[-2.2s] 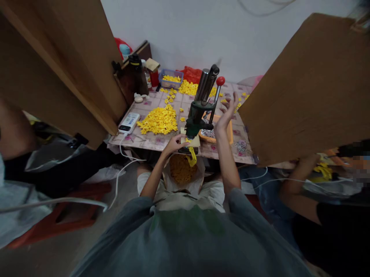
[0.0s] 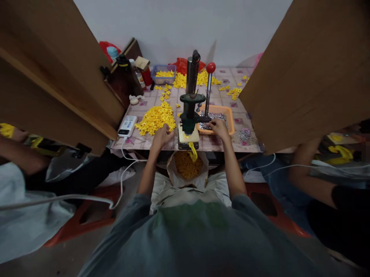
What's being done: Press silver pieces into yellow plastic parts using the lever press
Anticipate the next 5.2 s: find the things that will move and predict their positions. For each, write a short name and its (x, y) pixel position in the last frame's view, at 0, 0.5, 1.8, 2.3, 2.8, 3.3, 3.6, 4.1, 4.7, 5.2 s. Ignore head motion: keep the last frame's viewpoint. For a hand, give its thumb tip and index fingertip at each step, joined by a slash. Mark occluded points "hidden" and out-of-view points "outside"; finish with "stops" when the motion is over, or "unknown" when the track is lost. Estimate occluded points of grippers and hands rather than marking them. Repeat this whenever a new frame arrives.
metal press lever with red knob: (209, 88) (209, 88) (209, 88) (220, 115) (210, 87) (210, 87) (210, 87) (210, 87) (211, 86) (220, 111)
small yellow plastic part: (171, 129) (170, 125) (185, 137) hidden hidden hidden hidden hidden hidden hidden
small yellow plastic part: hidden hidden hidden (165, 131) (172, 129) (182, 130) (182, 131) (185, 138) (186, 136) hidden
left hand: (172, 133)/(170, 131) (171, 125)/(172, 124) (187, 140)/(185, 135) (172, 131)/(168, 128) (175, 130)/(172, 126) (183, 132)/(181, 128) (184, 134)/(183, 129) (186, 142)/(186, 137) (186, 137)/(184, 131) (178, 130)/(177, 130)
right hand: (207, 124)/(207, 127) (208, 123)/(207, 125) (195, 134)/(191, 130) (229, 101)/(215, 114) (208, 123)/(210, 127) (207, 122)/(207, 124) (193, 134)/(191, 136) (188, 140)/(185, 139) (225, 72)/(210, 74) (227, 111)/(211, 118)

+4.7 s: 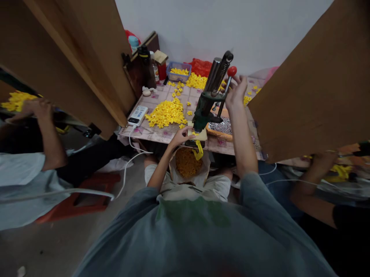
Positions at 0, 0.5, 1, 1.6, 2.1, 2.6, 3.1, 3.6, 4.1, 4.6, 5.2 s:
metal press lever with red knob: (227, 89) (236, 113) (226, 90) (226, 90) (226, 90) (234, 92) (226, 91) stops
small yellow plastic part: hidden hidden (184, 123) (191, 130) (193, 134) hidden hidden hidden hidden hidden hidden
small yellow plastic part: hidden hidden hidden hidden hidden hidden (182, 121) (190, 126) (190, 126) (192, 127) (193, 135)
left hand: (195, 135)/(193, 129) (186, 128)/(185, 127) (185, 121)/(182, 122) (194, 133)/(192, 129) (196, 139)/(193, 134) (188, 125)/(187, 121) (186, 123)/(185, 120) (192, 129)/(189, 124) (192, 129)/(189, 124) (194, 131)/(192, 125) (196, 139)/(194, 134)
right hand: (244, 78)/(229, 78) (243, 114)/(226, 120) (213, 130)/(213, 132) (201, 134)/(200, 135) (199, 139)/(195, 136) (244, 92)/(221, 93) (220, 119)/(219, 125) (213, 130)/(214, 132) unknown

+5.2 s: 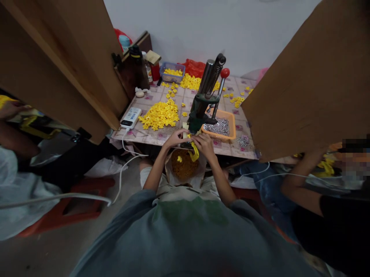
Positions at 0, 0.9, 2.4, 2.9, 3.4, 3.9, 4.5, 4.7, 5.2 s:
metal press lever with red knob: (220, 92) (230, 100) (220, 92) stops
left hand: (192, 140)/(189, 135) (191, 140)/(186, 122) (181, 122)/(183, 122) (181, 134)/(184, 131) (179, 139)/(179, 137) (191, 138)/(188, 133) (192, 137)/(188, 132) (191, 137)/(186, 129) (171, 134)/(169, 132)
right hand: (193, 139)/(191, 138) (241, 105)/(223, 114) (210, 130)/(209, 132) (211, 129)/(210, 129) (214, 128)/(211, 126) (202, 134)/(198, 134) unknown

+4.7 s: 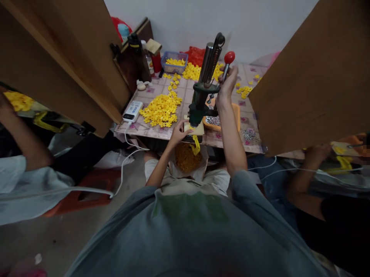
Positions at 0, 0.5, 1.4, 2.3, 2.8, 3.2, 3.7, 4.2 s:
small yellow plastic part: hidden (171, 124) (188, 124) (191, 130) (191, 127) hidden hidden hidden
small yellow plastic part: hidden hidden hidden hidden hidden (166, 125) (181, 120) (188, 122)
left hand: (193, 130)/(188, 122) (173, 127)/(170, 126) (191, 126)/(188, 123) (193, 133)/(192, 129) (188, 125)/(186, 120) (168, 126)/(165, 125) (184, 119)/(181, 118) (191, 125)/(188, 122)
right hand: (243, 62)/(220, 68) (223, 107)/(222, 107) (210, 121)/(208, 123) (194, 134)/(191, 134) unknown

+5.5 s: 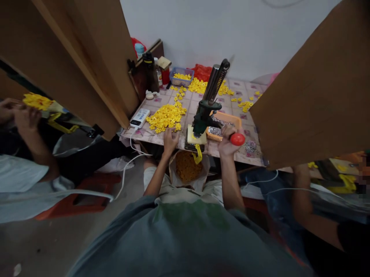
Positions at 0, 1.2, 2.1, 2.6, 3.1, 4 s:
metal press lever with red knob: (228, 133) (227, 96) (227, 96) (226, 94) (226, 96) (232, 124)
small yellow plastic part: hidden (190, 129) (193, 138) (193, 136) (194, 139) hidden
left hand: (179, 132)/(176, 129) (192, 130)/(189, 127) (194, 142)/(193, 137) (194, 140)/(193, 136) (193, 140)/(192, 137) (194, 139)/(190, 125)
right hand: (240, 124)/(215, 121) (218, 128)/(217, 129) (197, 144)/(194, 139) (237, 79)/(226, 84) (248, 73)/(227, 87) (253, 118)/(229, 123)

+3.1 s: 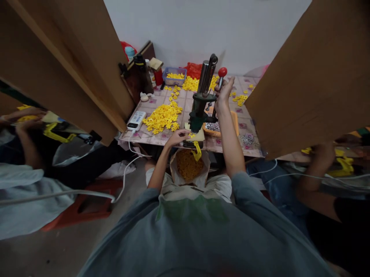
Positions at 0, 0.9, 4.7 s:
metal press lever with red knob: (219, 91) (227, 118) (218, 91)
small yellow plastic part: (192, 136) hidden (192, 163)
left hand: (191, 137)/(190, 135) (192, 136)/(186, 123) (194, 163)/(195, 162)
right hand: (237, 66)/(219, 82) (246, 110)/(224, 118) (214, 123)/(215, 125)

